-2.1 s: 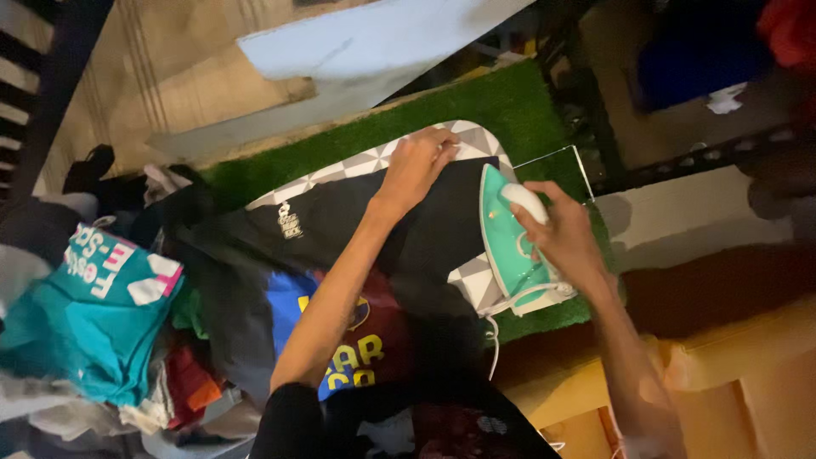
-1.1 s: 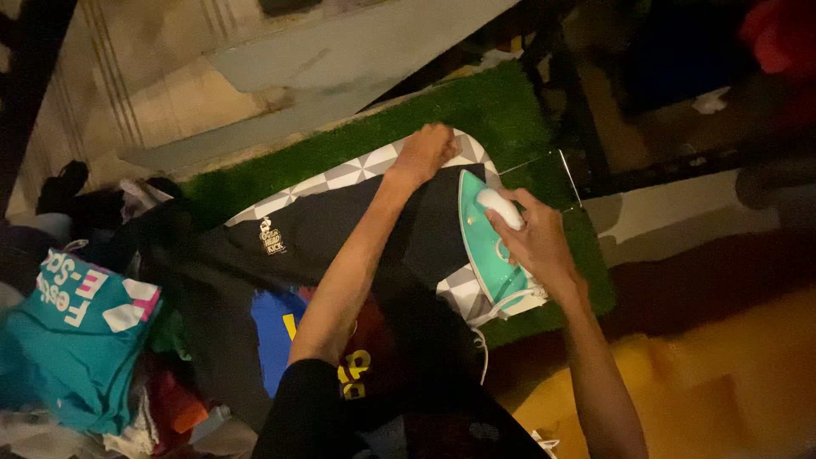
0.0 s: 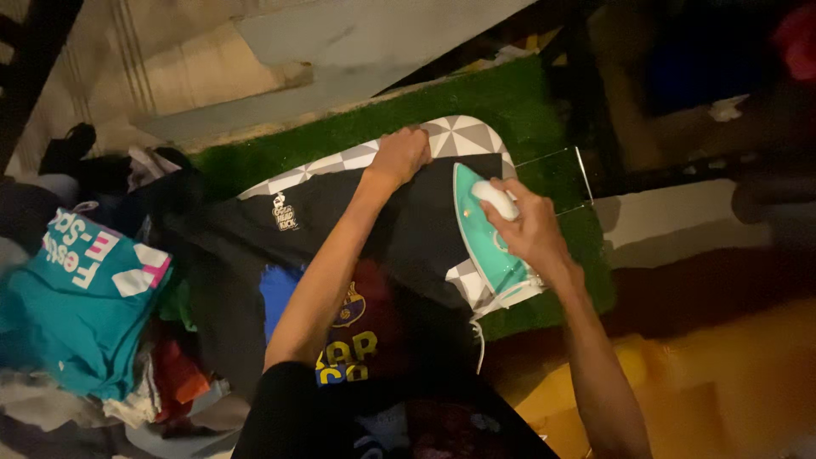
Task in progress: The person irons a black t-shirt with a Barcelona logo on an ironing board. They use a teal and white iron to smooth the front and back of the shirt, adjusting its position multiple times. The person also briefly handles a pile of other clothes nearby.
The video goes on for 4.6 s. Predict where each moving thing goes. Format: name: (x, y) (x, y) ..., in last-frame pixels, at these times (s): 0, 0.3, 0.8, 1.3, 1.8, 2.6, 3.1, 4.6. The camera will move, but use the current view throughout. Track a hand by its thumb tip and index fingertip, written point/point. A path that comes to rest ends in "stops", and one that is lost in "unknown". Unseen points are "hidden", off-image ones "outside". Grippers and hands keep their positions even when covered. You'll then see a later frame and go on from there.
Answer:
teal and white iron: (493, 235) (490, 235) (488, 229) (481, 229) (481, 235) (462, 224) (476, 236) (583, 257)
left hand: (426, 151)/(422, 153) (427, 151)/(423, 150) (417, 146)/(414, 145) (417, 147)/(415, 148) (392, 153)/(391, 154) (390, 151)/(392, 151) (387, 151)/(389, 149) (487, 266)/(487, 221)
right hand: (485, 203)/(490, 186) (481, 210)/(485, 188) (480, 197)/(488, 177) (468, 210)/(473, 184) (463, 219)/(465, 193) (443, 196)/(449, 168) (461, 222)/(463, 189) (594, 229)/(609, 207)

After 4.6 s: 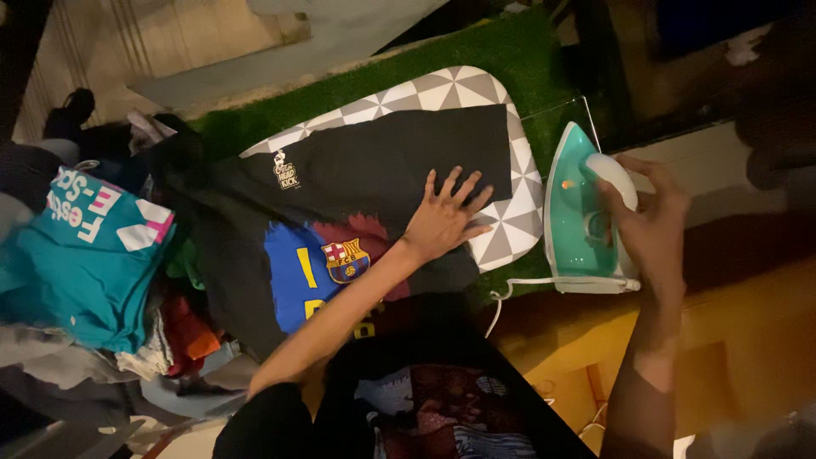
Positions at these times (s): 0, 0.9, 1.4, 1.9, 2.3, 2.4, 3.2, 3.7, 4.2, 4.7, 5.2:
teal and white iron: (587, 214) (509, 196) (534, 226) (485, 192) (513, 232) (520, 242) (462, 199) (511, 247) (497, 194) (507, 186) (454, 193)
left hand: (490, 232)/(489, 186) (426, 211)/(434, 194) (419, 213)/(430, 195) (403, 219)/(418, 198) (401, 218)/(415, 198) (401, 217)/(415, 199) (391, 218)/(408, 202) (392, 218)/(408, 201) (393, 218)/(408, 201) (397, 217)/(411, 200) (377, 217)/(366, 188)
right hand: (598, 184)/(616, 161) (501, 170)/(508, 144) (528, 203)/(535, 179) (472, 168)/(478, 141) (500, 212)/(504, 182) (508, 225)/(512, 198) (441, 177)/(443, 149) (498, 234)/(496, 206) (489, 162)/(495, 139) (510, 144)/(517, 129) (441, 184)/(433, 150)

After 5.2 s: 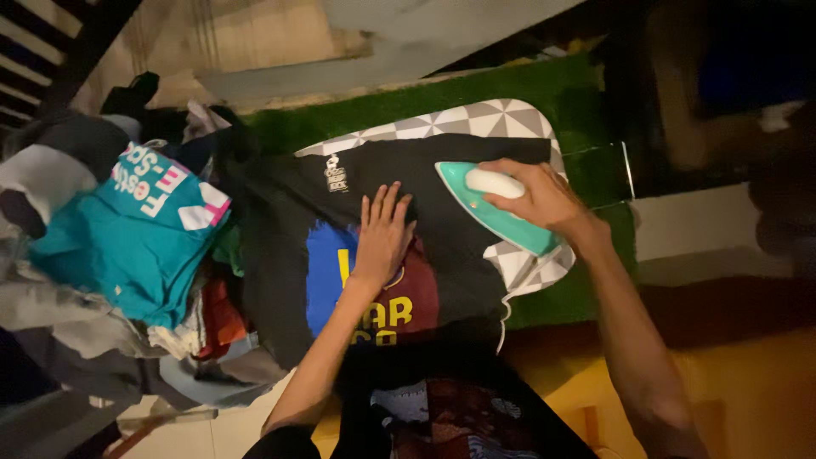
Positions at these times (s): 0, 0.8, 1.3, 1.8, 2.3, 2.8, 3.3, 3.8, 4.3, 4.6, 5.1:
teal and white iron: (500, 208) (523, 211) (551, 222) (634, 211) (618, 183) (605, 177) (610, 173) stops
black Barcelona t-shirt: (367, 237) (367, 237) (367, 237) (367, 237) (367, 237) (367, 237) (367, 237) (367, 237) (393, 230) (421, 244) (410, 256)
left hand: (413, 223)/(407, 194) (413, 222)/(407, 194) (413, 222)/(407, 193) (415, 220)/(410, 193) (415, 220)/(412, 192) (422, 220)/(418, 194) (385, 233)/(381, 214) (323, 259)/(311, 239) (320, 253)/(321, 244) (381, 279)/(386, 271) (298, 210)/(270, 187)
right hand: (489, 197)/(483, 164) (514, 188)/(516, 164) (551, 198)/(566, 181) (646, 181)/(670, 161) (626, 156)/(643, 135) (617, 145)/(630, 128) (624, 132)/(658, 107) (444, 170)/(464, 131) (524, 144)/(540, 145) (579, 172)/(594, 171) (415, 200)/(431, 159)

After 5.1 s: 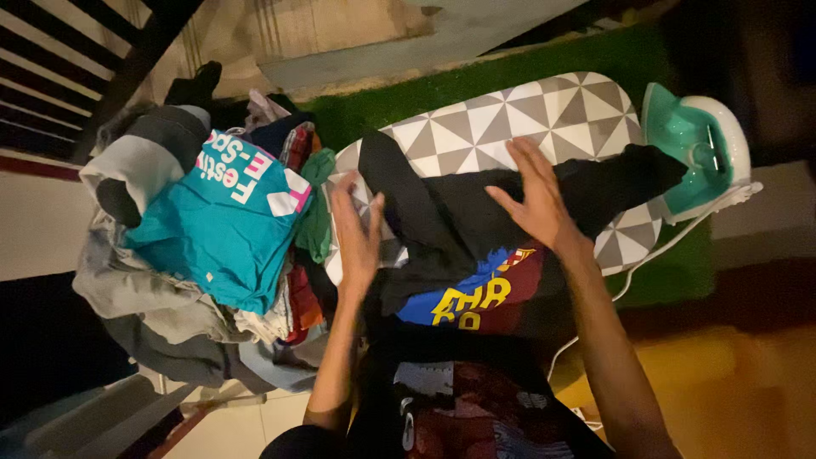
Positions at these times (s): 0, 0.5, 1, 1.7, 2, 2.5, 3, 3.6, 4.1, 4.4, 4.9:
black Barcelona t-shirt: (485, 245) (480, 221) (465, 267) (465, 267) (465, 267) (471, 254) (470, 253) (460, 249) stops
left hand: (381, 199)/(356, 176) (367, 150)/(354, 148) (370, 220)/(346, 215) (364, 304)/(357, 294) (362, 212)/(338, 193) (371, 176)/(357, 179) (393, 140)/(380, 127) (411, 179)/(403, 153) (415, 198)/(386, 167) (418, 168)/(396, 131) (439, 212)/(421, 175)
right hand: (490, 189)/(508, 147) (533, 140)/(544, 139) (502, 255)/(517, 225) (522, 292)/(527, 279) (501, 196)/(517, 180) (522, 186)/(529, 185) (494, 173)/(498, 169) (452, 176)/(440, 156) (428, 174)/(423, 136) (437, 167)/(441, 129) (465, 182)/(458, 152)

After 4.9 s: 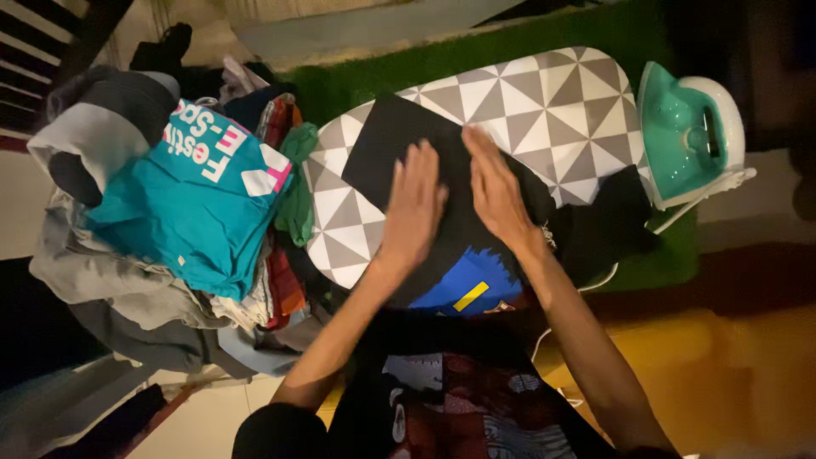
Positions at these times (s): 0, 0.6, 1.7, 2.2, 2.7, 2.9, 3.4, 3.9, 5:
teal and white iron: (690, 136) (690, 136) hidden (480, 249) (445, 220) (444, 238) (432, 239) (426, 244) (417, 241)
left hand: (446, 195)/(429, 156) (441, 220)/(421, 176) (403, 221)/(385, 199) (371, 246)/(361, 248) (369, 241)/(358, 242) stops
right hand: (475, 164)/(469, 132) (660, 130)/(676, 101) unknown

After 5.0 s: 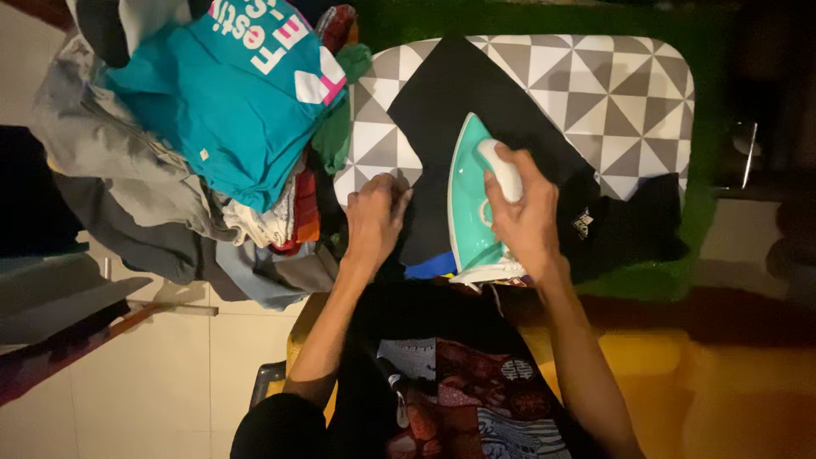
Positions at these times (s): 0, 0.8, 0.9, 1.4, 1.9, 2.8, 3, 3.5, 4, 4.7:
teal and white iron: (483, 199) (476, 149) (476, 151) (475, 143) (470, 147) (483, 179) (468, 158) (472, 154) (480, 139) (501, 148)
left hand: (408, 192)/(398, 192) (406, 115)/(383, 104) (401, 105)/(381, 101) (397, 103)/(385, 104) (391, 102)/(385, 104) (387, 111)/(384, 107) (385, 108)/(383, 107) (385, 108)/(381, 106) (385, 107)/(381, 105) (454, 51)/(450, 30)
right hand: (486, 172)/(492, 147) (472, 123)/(477, 98) (474, 127)/(476, 101) (471, 123)/(471, 95) (462, 136)/(460, 106) (469, 175)/(459, 145) (459, 155)/(452, 126) (463, 138)/(459, 109) (476, 125)/(476, 96) (496, 132)/(498, 100)

